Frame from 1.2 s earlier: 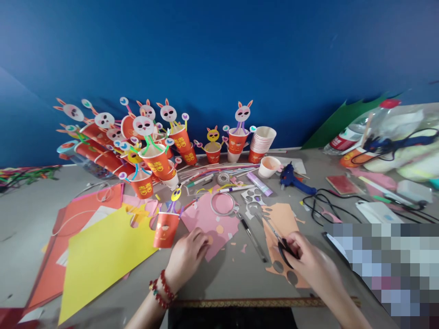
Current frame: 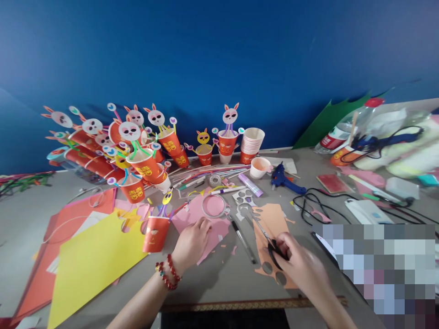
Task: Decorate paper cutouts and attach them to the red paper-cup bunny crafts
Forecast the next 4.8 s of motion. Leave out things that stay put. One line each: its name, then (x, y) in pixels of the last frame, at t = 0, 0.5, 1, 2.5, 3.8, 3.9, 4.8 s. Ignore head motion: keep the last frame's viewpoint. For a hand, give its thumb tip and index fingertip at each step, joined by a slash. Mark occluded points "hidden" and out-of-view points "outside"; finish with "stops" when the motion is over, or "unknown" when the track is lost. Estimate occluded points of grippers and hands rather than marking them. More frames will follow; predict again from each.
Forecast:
black-handled scissors: (270, 243) (269, 243) (269, 242) (256, 258) stops
black pen: (242, 240) (242, 240) (242, 240) (242, 240) (244, 241) (241, 236) (191, 184)
left hand: (207, 229)/(211, 229) (207, 242)/(211, 238) (204, 248)/(211, 240) (207, 258)/(218, 238) (206, 255)/(214, 255) (206, 255)/(213, 256) (199, 249)/(206, 252)
right hand: (273, 249)/(278, 248) (273, 249)/(278, 248) (275, 246)/(279, 249) (228, 229)/(234, 232) (243, 239)/(250, 240) (240, 237)/(244, 238) (195, 186)/(196, 180)

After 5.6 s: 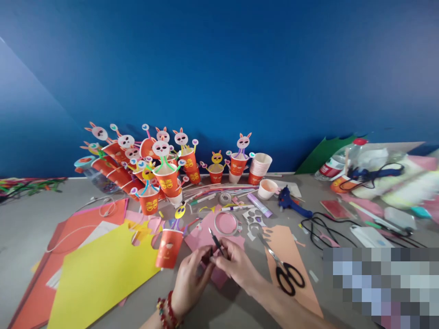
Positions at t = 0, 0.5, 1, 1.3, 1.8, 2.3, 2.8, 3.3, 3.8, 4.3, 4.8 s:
black pen: (217, 243) (232, 264) (229, 270) (226, 271) (210, 205) hidden hidden hidden hidden hidden hidden
white marker: hidden hidden hidden hidden hidden hidden (202, 193) (237, 250) (237, 269) (245, 276) (252, 288)
left hand: (211, 260)/(213, 249) (209, 260)/(218, 251) (217, 270)/(227, 265) (215, 273)/(226, 266) (208, 262)/(215, 246) (217, 275)/(228, 275) (218, 277)/(227, 274) (217, 270)/(218, 271) (224, 280)/(225, 281) (231, 295)/(227, 291) (236, 313)/(236, 317)
right hand: (211, 256)/(218, 255) (232, 271)/(240, 281) (236, 276)/(233, 272) (233, 277)/(232, 274) (215, 208)/(217, 205) (195, 198)/(193, 192) (203, 190)/(202, 189) (242, 235)/(246, 240) (244, 259)/(246, 265) (224, 273)/(230, 285) (226, 281)/(227, 300)

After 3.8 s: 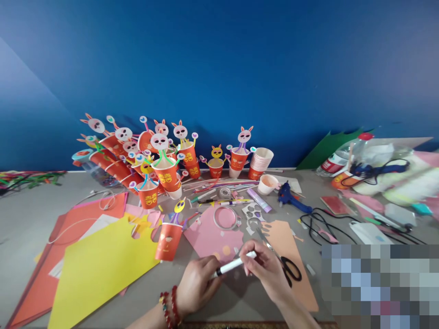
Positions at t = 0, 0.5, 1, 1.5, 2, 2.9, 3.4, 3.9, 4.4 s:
white marker: (235, 263) (243, 269) (249, 282) (274, 256) (240, 250) (234, 252) stops
left hand: (222, 273)/(222, 274) (228, 288)/(224, 284) (233, 305)/(233, 309) (213, 291)/(210, 290) (212, 281)/(210, 278) stops
right hand: (242, 253)/(243, 259) (222, 266)/(228, 279) (224, 274)/(225, 292) (255, 244)/(254, 252) (227, 257)/(225, 258) (220, 253)/(225, 258) stops

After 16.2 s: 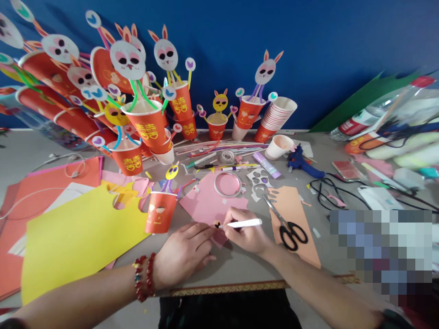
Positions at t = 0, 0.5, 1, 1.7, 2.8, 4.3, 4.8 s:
white marker: (241, 223) (242, 223) (243, 222) (243, 222) (248, 229) (258, 215) (255, 216)
left hand: (214, 255)/(212, 248) (214, 255)/(211, 248) (214, 255)/(211, 248) (214, 255)/(211, 248) (216, 258)/(212, 254) (238, 261)/(228, 244) (240, 260)/(228, 247)
right hand: (225, 223)/(229, 230) (225, 224)/(230, 230) (226, 222)/(231, 229) (226, 221)/(231, 228) (237, 221)/(225, 213) (237, 213)/(242, 220) (235, 214)/(238, 220)

